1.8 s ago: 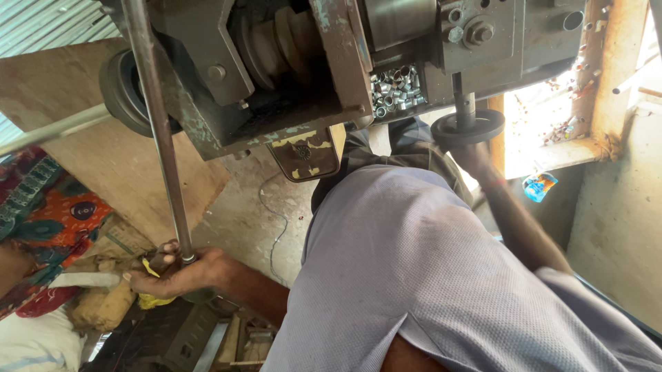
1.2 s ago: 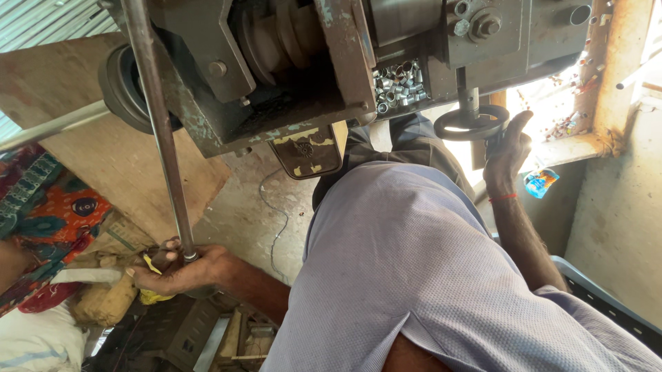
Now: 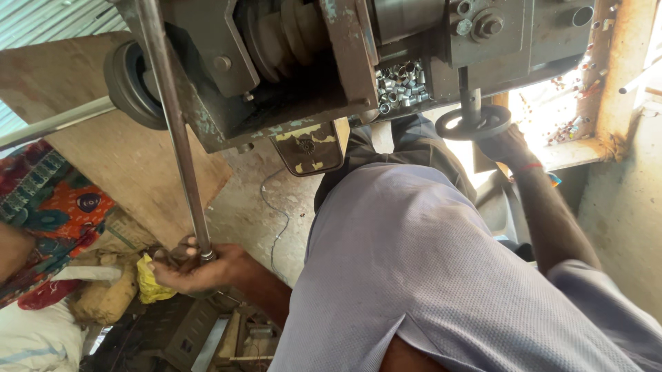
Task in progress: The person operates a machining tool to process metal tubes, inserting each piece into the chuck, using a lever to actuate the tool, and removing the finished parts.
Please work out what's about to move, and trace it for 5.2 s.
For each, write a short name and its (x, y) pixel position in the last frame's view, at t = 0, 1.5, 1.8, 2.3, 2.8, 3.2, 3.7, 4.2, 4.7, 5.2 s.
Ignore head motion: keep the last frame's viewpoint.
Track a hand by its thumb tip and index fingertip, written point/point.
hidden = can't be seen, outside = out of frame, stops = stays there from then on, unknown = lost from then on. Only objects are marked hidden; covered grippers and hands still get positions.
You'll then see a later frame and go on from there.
long steel lever: (177, 125) (166, 121) (166, 121) (174, 123) (166, 123) (165, 123) (165, 122) (166, 123) (170, 125) (158, 123)
left hand: (158, 275)/(157, 256) (133, 265)/(150, 256) (135, 265)/(147, 255) (181, 246)/(157, 261) (132, 267)/(151, 257) (133, 265)/(150, 255) (131, 266)/(154, 260) (136, 269)/(146, 254) (145, 269)/(152, 254) (124, 271)/(146, 262)
right hand: (459, 120)/(456, 110) (535, 112)/(497, 143) (433, 129)/(442, 130) (451, 127)/(466, 98) (482, 129)/(472, 120) (494, 127)/(482, 118) (535, 115)/(500, 144) (436, 130)/(438, 137) (454, 131)/(452, 129) (467, 140)/(459, 133)

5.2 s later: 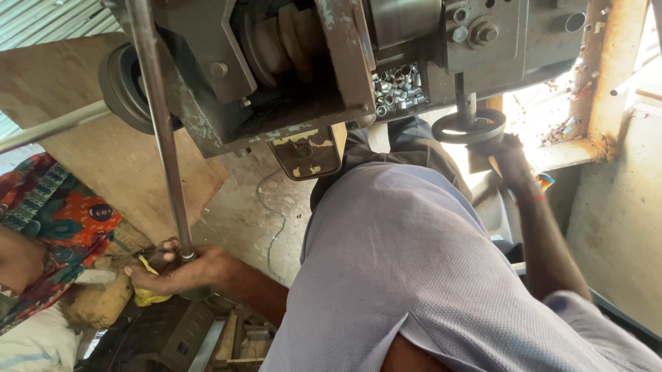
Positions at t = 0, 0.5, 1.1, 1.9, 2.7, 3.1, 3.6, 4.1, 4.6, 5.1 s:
long steel lever: (162, 127) (171, 129) (171, 128) (176, 130) (172, 128) stops
left hand: (129, 272)/(150, 263) (139, 270)/(157, 261) (137, 267)/(160, 260) (153, 272)/(160, 256) (137, 268)/(160, 264) stops
right hand: (469, 142)/(461, 135) (520, 122)/(487, 122) (546, 113)/(506, 143) (462, 127)/(457, 122) (474, 135)/(462, 141) (537, 116)/(495, 145) (525, 122)/(493, 144) (481, 147)/(468, 149) (441, 140)/(441, 121) (445, 143)/(446, 137)

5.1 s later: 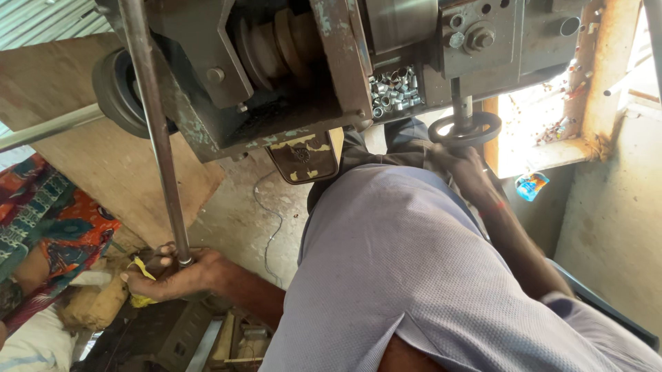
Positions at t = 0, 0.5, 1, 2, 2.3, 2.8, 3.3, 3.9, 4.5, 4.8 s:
right hand: (436, 145)/(436, 138) (517, 119)/(485, 145) (459, 135)/(451, 140) (440, 143)/(438, 137) (449, 131)/(448, 132) (524, 118)/(483, 143) (475, 128)/(465, 132) (450, 145)/(447, 141) (474, 135)/(465, 126) (456, 137)/(447, 144)

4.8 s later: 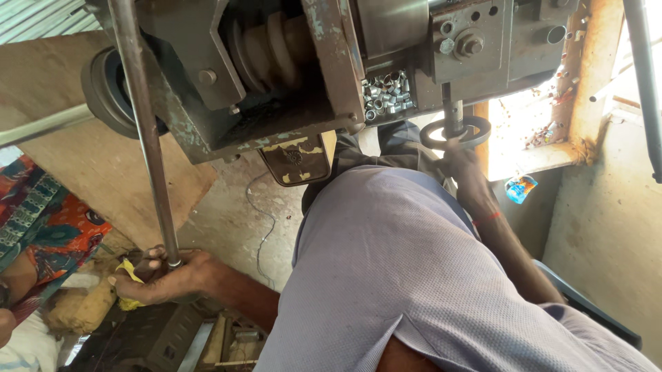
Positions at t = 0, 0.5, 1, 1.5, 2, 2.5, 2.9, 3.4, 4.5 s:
right hand: (447, 141)/(438, 147) (510, 123)/(476, 152) (417, 140)/(420, 145) (439, 135)/(437, 130) (460, 142)/(451, 133) (498, 132)/(468, 128) (512, 126)/(479, 154) (455, 138)/(444, 143) (456, 143)/(449, 131)

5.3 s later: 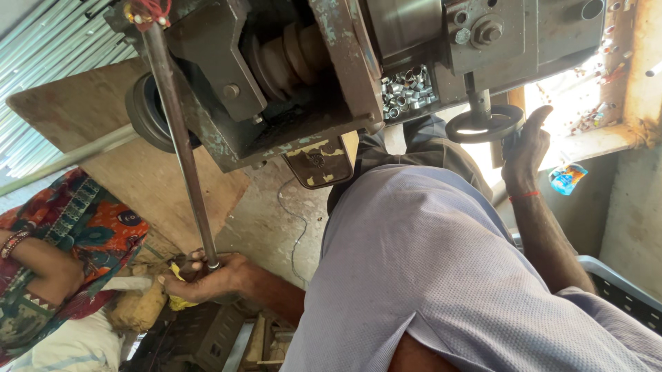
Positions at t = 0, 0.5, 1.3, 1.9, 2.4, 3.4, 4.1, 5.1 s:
long steel lever: (182, 144) (181, 142) (190, 144) (183, 144) (182, 144) (183, 144) (201, 145) (212, 150)
left hand: (163, 280)/(180, 273) (161, 277)/(169, 268) (175, 293)/(186, 266) (160, 285)/(170, 272) (160, 285)/(166, 269) (163, 281)/(168, 266) (202, 280)/(207, 266) (225, 269)/(239, 261)
right hand: (534, 114)/(517, 123) (533, 112)/(503, 140) (478, 121)/(478, 119) (468, 125)/(466, 121) (534, 111)/(493, 112) (463, 120)/(461, 122) (477, 121)/(473, 113) (456, 132)/(441, 128)

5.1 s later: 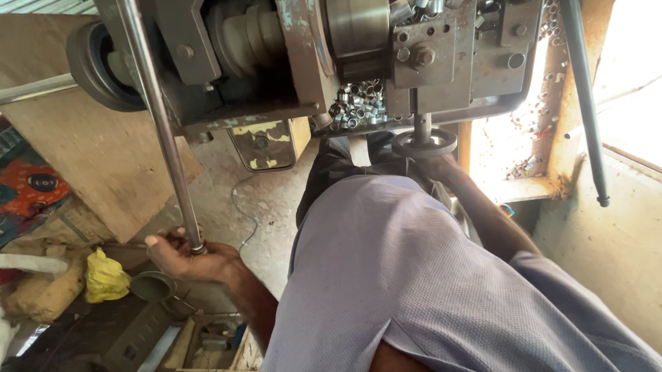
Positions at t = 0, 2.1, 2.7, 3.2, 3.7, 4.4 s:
long steel lever: (160, 119) (191, 109) (175, 97) (172, 100) (174, 103) (186, 129)
black handwheel: (424, 143) (425, 160) stops
short metal tube ring: hidden hidden (496, 40) (447, 80) (449, 76) (427, 108)
left hand: (150, 243)/(168, 238) (237, 192)/(233, 185) (231, 195)/(227, 186) (228, 196)/(223, 188) (223, 198)/(218, 190) (234, 213)/(228, 209)

